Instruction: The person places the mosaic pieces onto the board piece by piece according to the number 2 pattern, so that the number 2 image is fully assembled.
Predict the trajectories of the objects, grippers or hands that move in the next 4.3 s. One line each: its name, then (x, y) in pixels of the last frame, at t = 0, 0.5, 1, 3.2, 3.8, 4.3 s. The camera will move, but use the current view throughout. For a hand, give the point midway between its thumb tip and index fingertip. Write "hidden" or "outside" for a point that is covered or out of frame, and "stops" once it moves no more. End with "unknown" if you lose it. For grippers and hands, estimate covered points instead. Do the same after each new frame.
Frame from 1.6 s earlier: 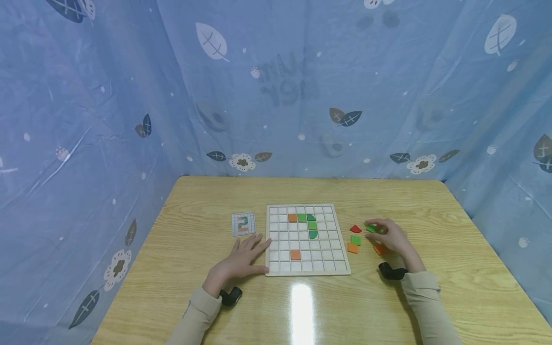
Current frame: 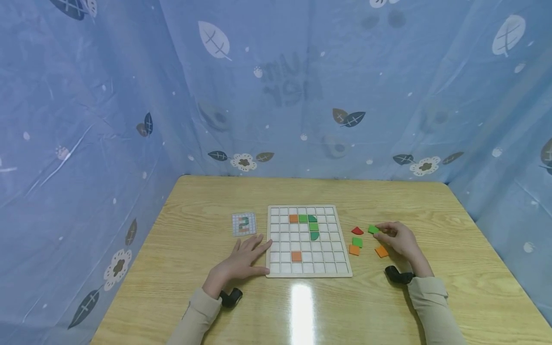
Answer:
green square tile: (373, 229) (373, 226) (362, 224) (306, 235) stops
right hand: (378, 231) (379, 228) (367, 227) (309, 237) stops

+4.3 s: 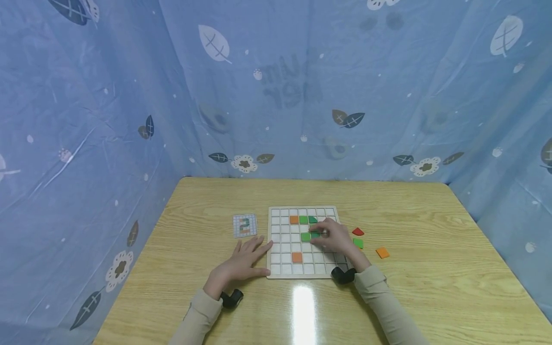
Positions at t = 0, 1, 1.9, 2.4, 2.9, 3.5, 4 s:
right hand: (312, 239) (344, 232) (364, 231) (362, 231) stops

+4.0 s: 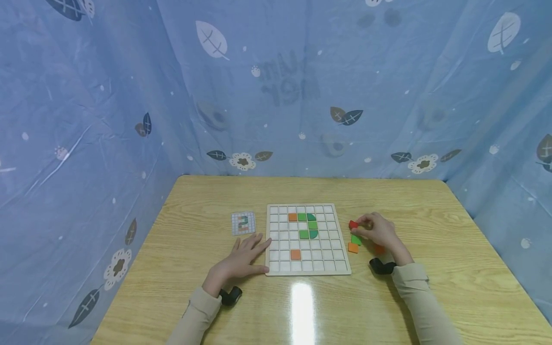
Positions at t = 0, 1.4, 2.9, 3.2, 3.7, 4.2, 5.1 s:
red quarter-circle tile: (354, 224) (324, 227) (298, 233) stops
right hand: (357, 228) (328, 231) (300, 240) (299, 240) (300, 242) (297, 238) (296, 237)

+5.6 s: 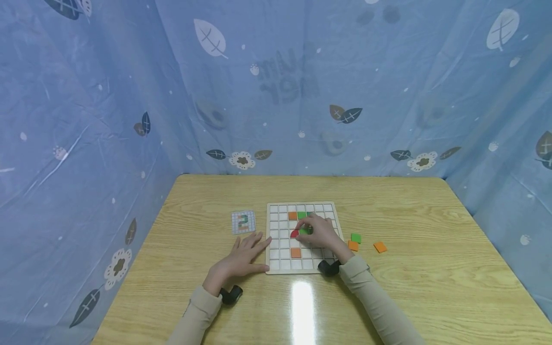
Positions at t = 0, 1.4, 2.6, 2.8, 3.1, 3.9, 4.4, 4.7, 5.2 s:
green square tile: (355, 238) (355, 238) (355, 238) (355, 238) (355, 238) (356, 237) (356, 235) (353, 233) (344, 231)
right hand: (297, 236) (318, 232) (348, 233) (352, 235) (358, 239) (363, 240) (363, 237) (362, 236) (351, 234)

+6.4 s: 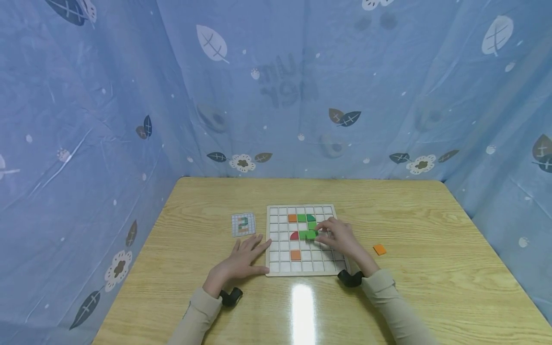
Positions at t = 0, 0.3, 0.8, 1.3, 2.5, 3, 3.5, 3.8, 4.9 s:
green square tile: (311, 235) (305, 238) (297, 243) stops
right hand: (317, 237) (311, 240) (302, 245) (300, 247) (306, 244) (315, 241) (326, 242) (332, 241) (353, 249)

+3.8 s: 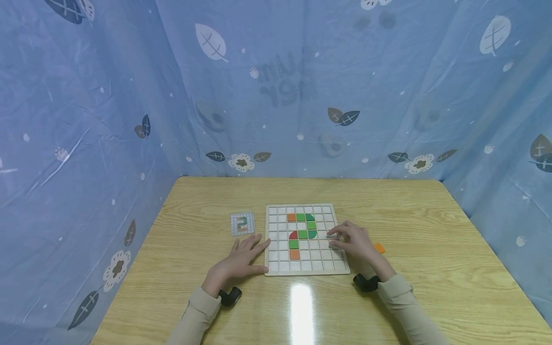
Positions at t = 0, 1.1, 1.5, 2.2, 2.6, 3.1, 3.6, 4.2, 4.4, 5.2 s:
orange square tile: (351, 247) (351, 247) (351, 246) (350, 243) (343, 242) (331, 243) (318, 246) (311, 249) (309, 250) (305, 253)
right hand: (331, 240) (352, 248) (357, 250) (356, 246) (348, 245) (336, 246) (322, 249) (314, 252) (313, 253) (309, 257)

